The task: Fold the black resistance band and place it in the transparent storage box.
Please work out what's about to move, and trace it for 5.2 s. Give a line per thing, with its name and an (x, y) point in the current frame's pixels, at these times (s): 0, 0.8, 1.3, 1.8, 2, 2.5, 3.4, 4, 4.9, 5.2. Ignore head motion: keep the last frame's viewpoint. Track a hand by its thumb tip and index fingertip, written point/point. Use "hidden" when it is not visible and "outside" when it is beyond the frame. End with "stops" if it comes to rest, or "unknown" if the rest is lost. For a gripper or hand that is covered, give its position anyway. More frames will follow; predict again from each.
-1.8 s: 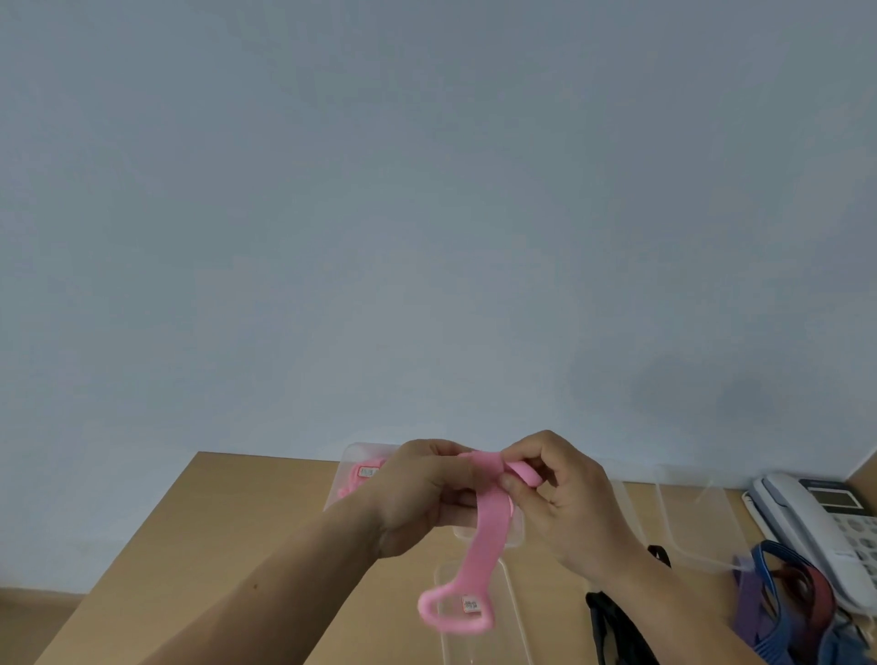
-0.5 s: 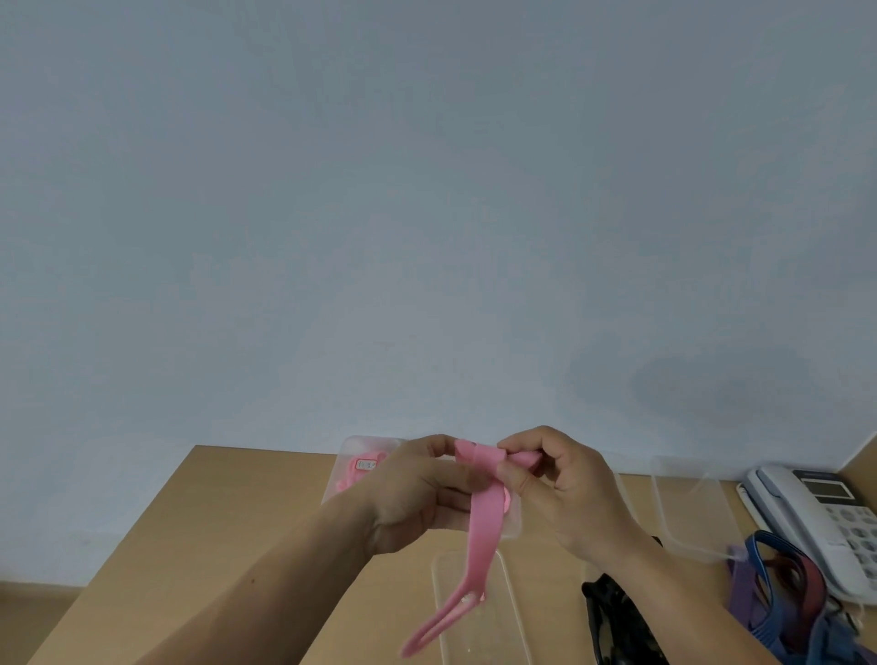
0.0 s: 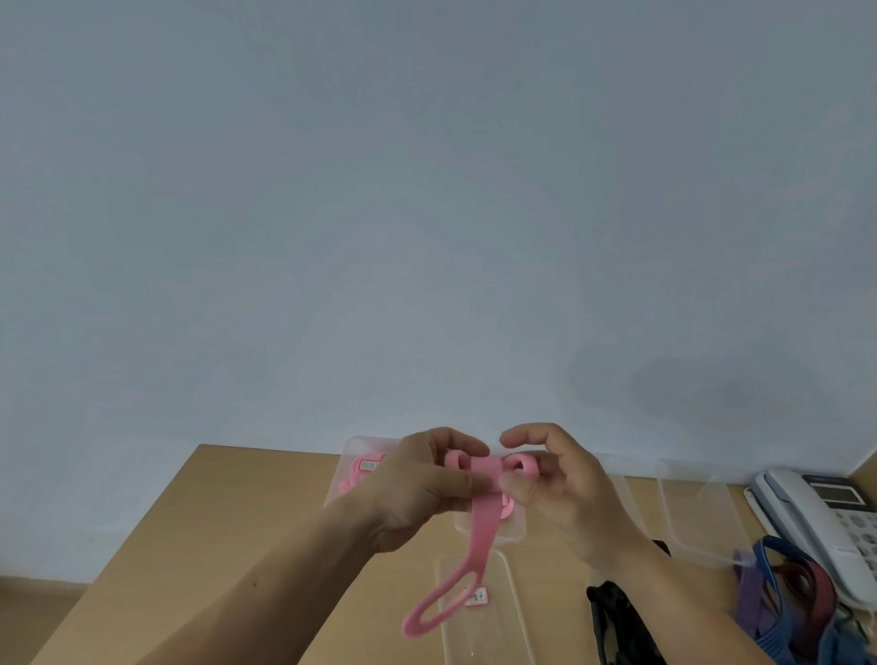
pink resistance band: (484, 518) (488, 500) (486, 512) (483, 522) (484, 511) (467, 518) (484, 510) (485, 502) (476, 458) (471, 458)
left hand: (490, 489)/(484, 461) (490, 488)/(499, 483) (495, 484)/(491, 479) (491, 505)/(482, 451) (502, 502)/(509, 490) (477, 528)/(485, 520) (479, 521)/(487, 473) (479, 472)/(482, 500) (473, 480)/(476, 439) (479, 478)/(476, 433)
right hand: (504, 479)/(503, 447) (493, 468)/(498, 451) (492, 499)/(499, 476) (495, 473)/(494, 475) (501, 476)/(494, 474) (485, 486)/(479, 480) (481, 483)/(485, 476) (471, 505)/(485, 473) (482, 468)/(492, 449) (485, 450)/(484, 447)

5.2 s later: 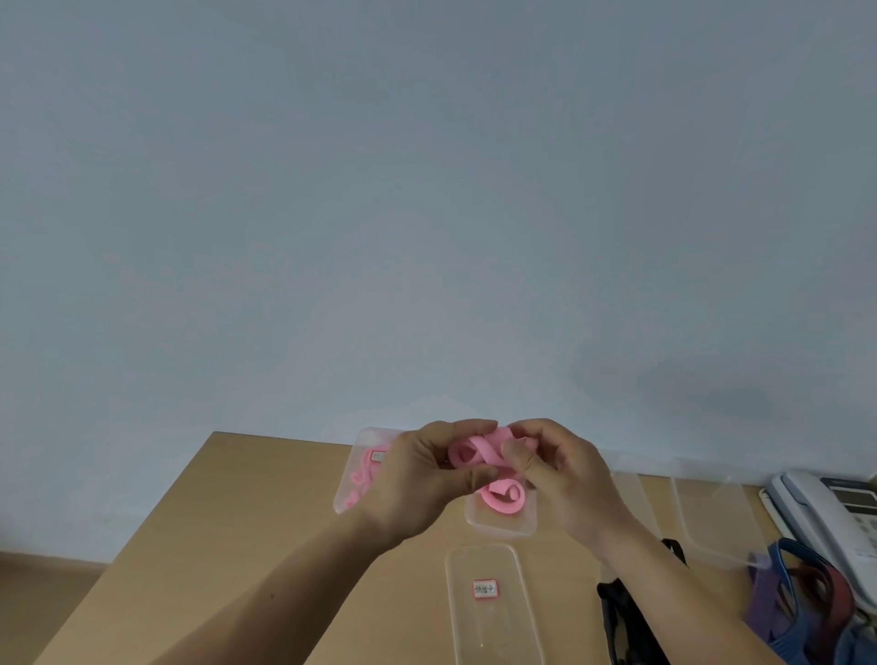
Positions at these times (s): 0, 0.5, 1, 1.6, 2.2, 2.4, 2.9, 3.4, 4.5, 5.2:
pink resistance band: (488, 451) (505, 456) (507, 458) (482, 471) (416, 456) (411, 455) (461, 456) (509, 491) (495, 512) (501, 510)
left hand: (495, 472)/(493, 426) (482, 449)/(487, 436) (482, 449)/(466, 456) (480, 465)/(479, 449) (408, 438)/(419, 445) (398, 441)/(403, 432) (454, 452)/(452, 440) (508, 472)/(505, 477) (484, 513)/(481, 517) (488, 498)/(494, 484)
right hand: (502, 444)/(500, 441) (516, 434)/(507, 435) (515, 428)/(505, 440) (481, 452)/(488, 434) (447, 450)/(433, 442) (440, 449)/(427, 443) (470, 469)/(468, 435) (514, 485)/(508, 487) (492, 524)/(511, 511) (515, 501)/(513, 492)

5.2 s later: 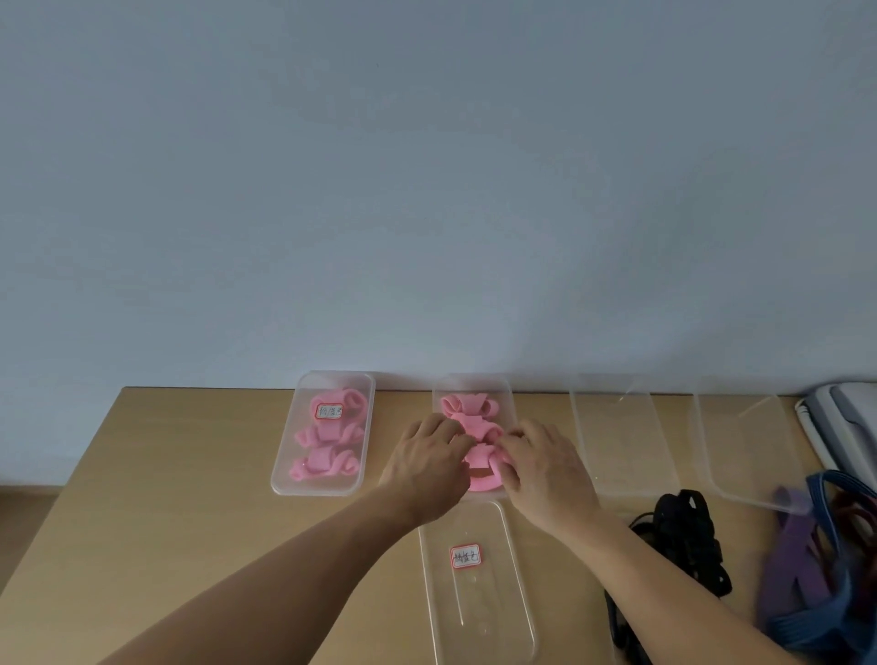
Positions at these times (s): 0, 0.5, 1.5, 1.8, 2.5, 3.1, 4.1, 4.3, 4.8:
transparent lid with label: (477, 581) (477, 587) (469, 585) (483, 472) (478, 444) (478, 443) (480, 436) stops
left hand: (465, 456)/(473, 433) (424, 525)/(430, 485) (400, 538)/(406, 548) (437, 416)/(436, 424) (429, 410)/(434, 432) (433, 407)/(437, 426) (491, 423)/(483, 385) (491, 422)/(476, 382) (484, 426)/(464, 383)
right hand: (499, 458)/(497, 443) (463, 558)/(511, 537) (475, 555)/(486, 545) (496, 423)/(519, 432) (502, 397)/(512, 414) (502, 402)/(514, 421) (506, 426)/(508, 446) (503, 428)/(506, 451) (493, 477)/(503, 485)

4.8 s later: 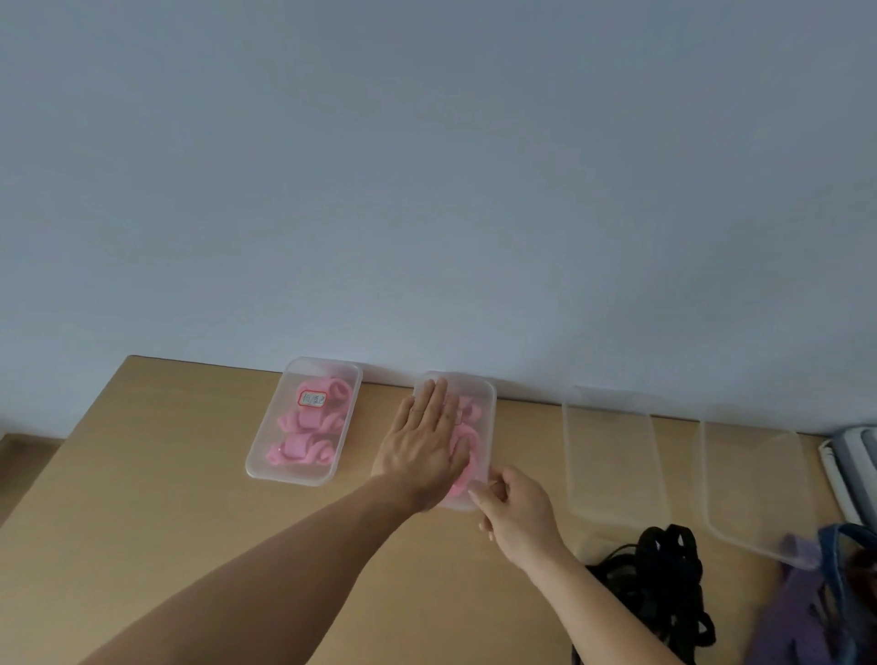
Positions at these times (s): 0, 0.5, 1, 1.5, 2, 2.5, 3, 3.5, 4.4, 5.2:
transparent lid with label: (454, 440) (446, 445) (453, 513) stops
black resistance band: hidden hidden (668, 597) (672, 593) outside outside hidden outside outside (839, 650)
left hand: (465, 432)/(451, 384) (455, 450)/(445, 402) (466, 550)/(487, 508) (558, 647)/(571, 596) outside/(667, 567) outside unknown
right hand: (469, 485)/(478, 495) (468, 469)/(473, 481) (662, 581)/(679, 552) (670, 639)/(682, 629) outside outside unknown

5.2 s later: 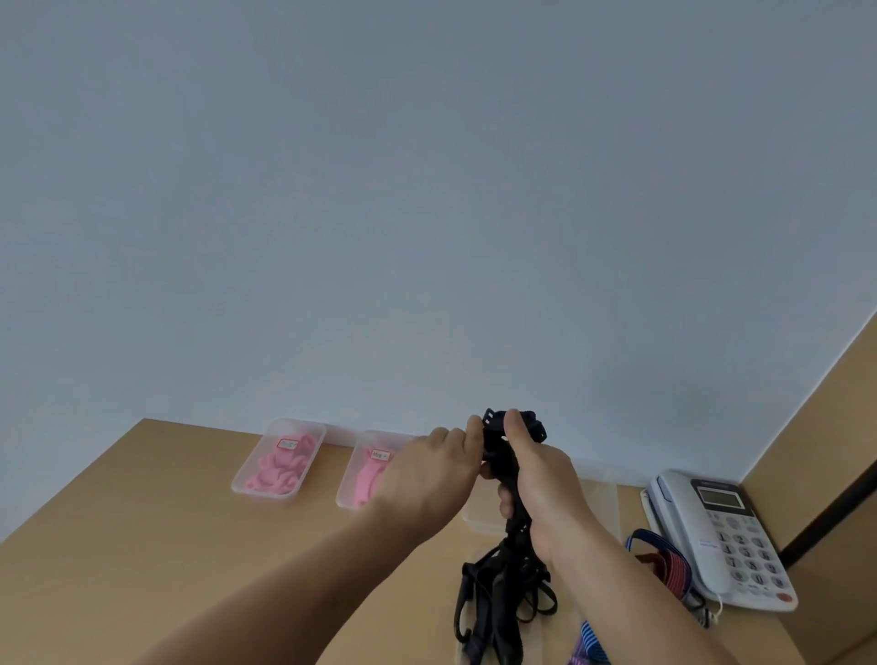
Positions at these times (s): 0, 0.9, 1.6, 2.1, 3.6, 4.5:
black resistance band: (508, 452) (506, 431) (537, 432) (546, 446) (500, 423) (501, 431)
left hand: (454, 476)/(464, 439) (463, 418)/(479, 431) (489, 454)/(504, 438) (465, 420)/(482, 377) (483, 414)/(500, 439) (487, 442)/(477, 451)
right hand: (506, 411)/(478, 457) (491, 432)/(498, 474) (502, 435)/(516, 486) (543, 426)/(498, 439) (512, 435)/(519, 432) (504, 425)/(514, 407)

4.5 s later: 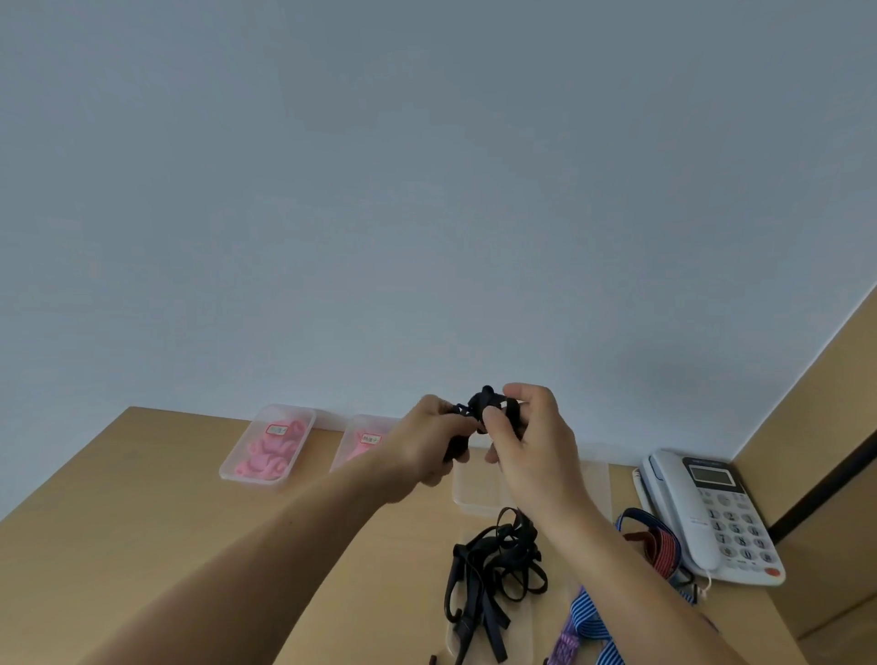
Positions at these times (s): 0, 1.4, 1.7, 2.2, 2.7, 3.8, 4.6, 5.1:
black resistance band: (486, 415) (475, 395) (467, 409) (460, 462) (477, 502) (467, 471) (488, 446) (485, 455)
left hand: (473, 426)/(462, 436) (451, 404)/(476, 415) (443, 420)/(457, 428) (443, 439)/(434, 460) (491, 466)/(475, 497) (468, 447)/(466, 464) (480, 417)/(480, 439) (480, 464)/(482, 440)
right hand: (489, 410)/(500, 390) (475, 410)/(495, 355) (458, 426)/(474, 418) (443, 473)/(457, 450) (475, 436)/(473, 467) (485, 443)/(471, 434) (498, 455)/(495, 437) (492, 455)/(488, 442)

